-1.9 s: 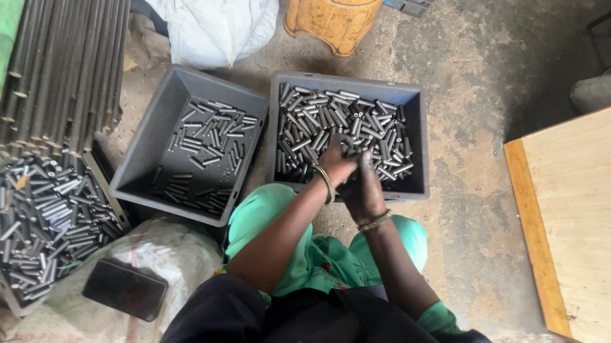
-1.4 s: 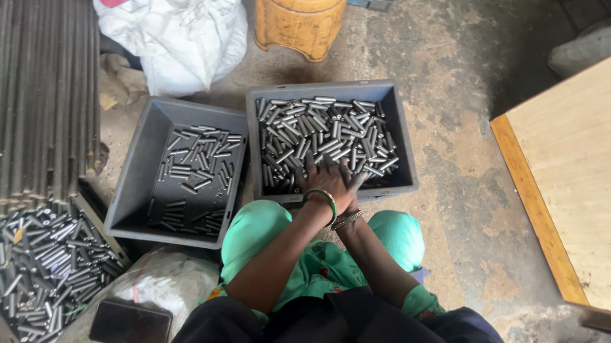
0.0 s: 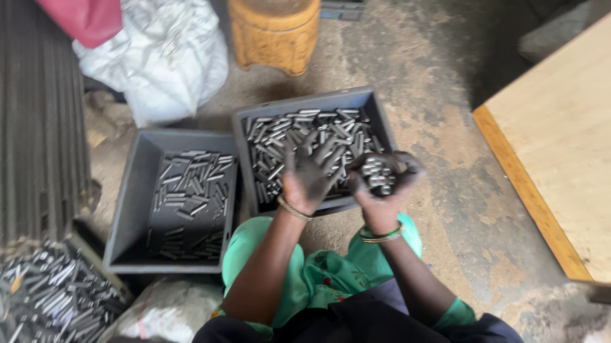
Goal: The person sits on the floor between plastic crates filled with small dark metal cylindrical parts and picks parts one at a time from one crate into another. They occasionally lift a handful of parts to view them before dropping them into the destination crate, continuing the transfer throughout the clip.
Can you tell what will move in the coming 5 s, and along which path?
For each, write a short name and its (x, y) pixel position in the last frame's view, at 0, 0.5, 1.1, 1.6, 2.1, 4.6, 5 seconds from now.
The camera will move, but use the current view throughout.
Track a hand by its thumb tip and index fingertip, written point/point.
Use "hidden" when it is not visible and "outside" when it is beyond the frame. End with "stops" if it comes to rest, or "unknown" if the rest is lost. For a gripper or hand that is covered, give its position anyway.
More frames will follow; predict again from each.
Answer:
bunch of short metal tubes: (378, 176) outside outside outside outside outside outside
left hand: (283, 145)/(315, 134) (264, 164)/(294, 162) (256, 196)/(276, 187) (242, 226)/(258, 206) (244, 238)/(263, 216) (237, 221)/(250, 207) (190, 229)/(204, 213)
right hand: (353, 175)/(399, 153) outside outside outside outside outside outside

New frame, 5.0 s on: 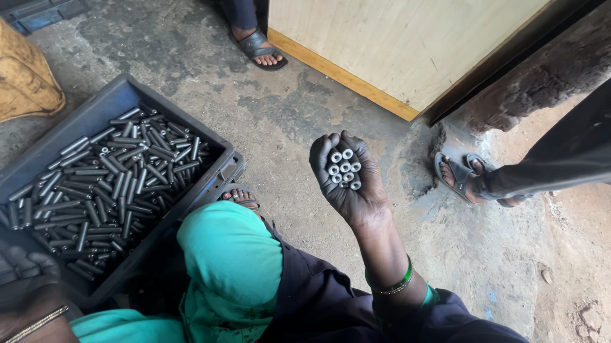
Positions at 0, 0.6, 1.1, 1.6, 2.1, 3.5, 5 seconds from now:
bunch of short metal tubes: (345, 169) (338, 172) (274, 176) (121, 193) hidden hidden hidden
left hand: outside outside outside outside outside outside (62, 280)/(30, 303)
right hand: (349, 134)/(346, 136) (337, 136)/(333, 139) (269, 150)/(278, 149) (92, 191)/(93, 181) (19, 208)/(30, 164) (36, 215)/(26, 202) (40, 211)/(34, 200)

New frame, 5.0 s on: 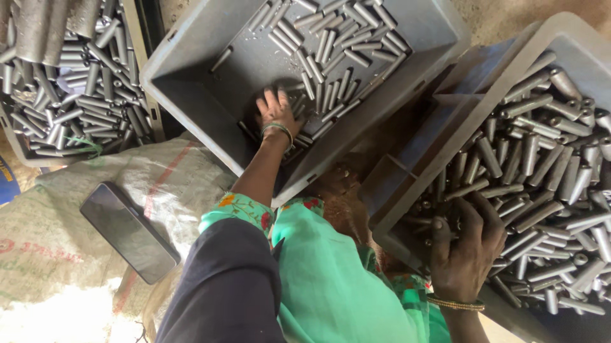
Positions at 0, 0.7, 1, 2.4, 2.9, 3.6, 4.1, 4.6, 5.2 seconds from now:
bunch of short metal tubes: hidden (283, 99) (285, 114) outside outside outside outside outside outside
left hand: (307, 120)/(279, 87) (287, 115)/(284, 91) (295, 120)/(279, 110) outside outside outside outside outside outside
right hand: (437, 219)/(459, 200) (434, 223)/(460, 207) (445, 244)/(476, 228) outside outside outside outside outside outside

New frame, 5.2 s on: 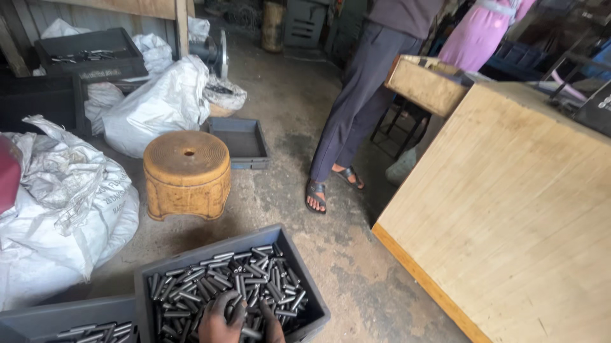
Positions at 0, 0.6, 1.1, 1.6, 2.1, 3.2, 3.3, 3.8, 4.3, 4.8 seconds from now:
bunch of short metal tubes: (241, 316) (242, 313) (263, 323) (258, 322) outside outside outside outside outside outside
left hand: (248, 298)/(239, 285) (243, 296)/(238, 288) (267, 310)/(259, 300) (207, 304)/(239, 289) (172, 323)/(214, 290) (87, 342)/(129, 316) outside/(128, 318) outside/(128, 327) outside/(125, 332) outside/(117, 341)
right hand: (260, 288)/(247, 282) (250, 317)/(245, 312) (269, 318)/(251, 320) (235, 329)/(263, 295) outside/(250, 315) outside outside outside outside outside

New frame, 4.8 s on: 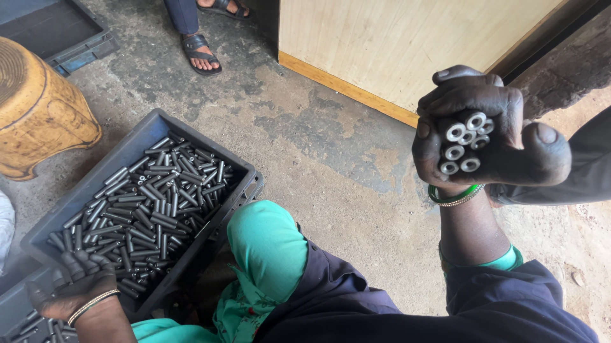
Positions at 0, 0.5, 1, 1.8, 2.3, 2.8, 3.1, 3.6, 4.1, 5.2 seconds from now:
bunch of short metal tubes: (466, 143) (427, 140) (329, 155) (284, 172) (214, 156) hidden hidden hidden hidden hidden
left hand: (16, 281)/(50, 265) (11, 288)/(46, 272) (21, 279)/(52, 276) (15, 278)/(42, 274) (10, 269)/(30, 254) outside/(12, 228) outside (12, 298)/outside (57, 245)/(22, 272) (103, 277)/(80, 301)
right hand: (419, 110)/(450, 98) (389, 126)/(480, 123) (338, 127)/(339, 125) (279, 149)/(280, 147) (192, 145)/(196, 143) (130, 109)/(128, 72) (130, 211)/(115, 190) (128, 229)/(118, 209) (122, 225)/(108, 209) (119, 222)/(109, 212)

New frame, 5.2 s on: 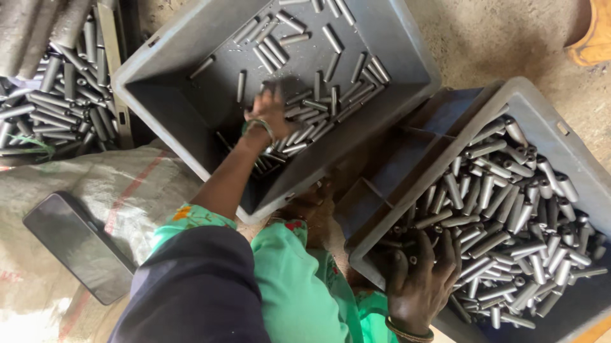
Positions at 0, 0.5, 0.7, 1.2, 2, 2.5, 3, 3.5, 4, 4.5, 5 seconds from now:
bunch of short metal tubes: hidden hidden hidden (299, 109) (298, 116) outside outside outside outside outside outside
left hand: (305, 127)/(275, 85) (321, 140)/(305, 89) (318, 132)/(310, 81) (306, 114)/(308, 95) (315, 117)/(319, 115) outside outside outside outside outside outside
right hand: (401, 251)/(423, 232) (400, 253)/(424, 234) (399, 253)/(422, 233) (402, 255)/(418, 236) (405, 272)/(420, 256) (378, 307)/(432, 289) outside outside outside outside outside

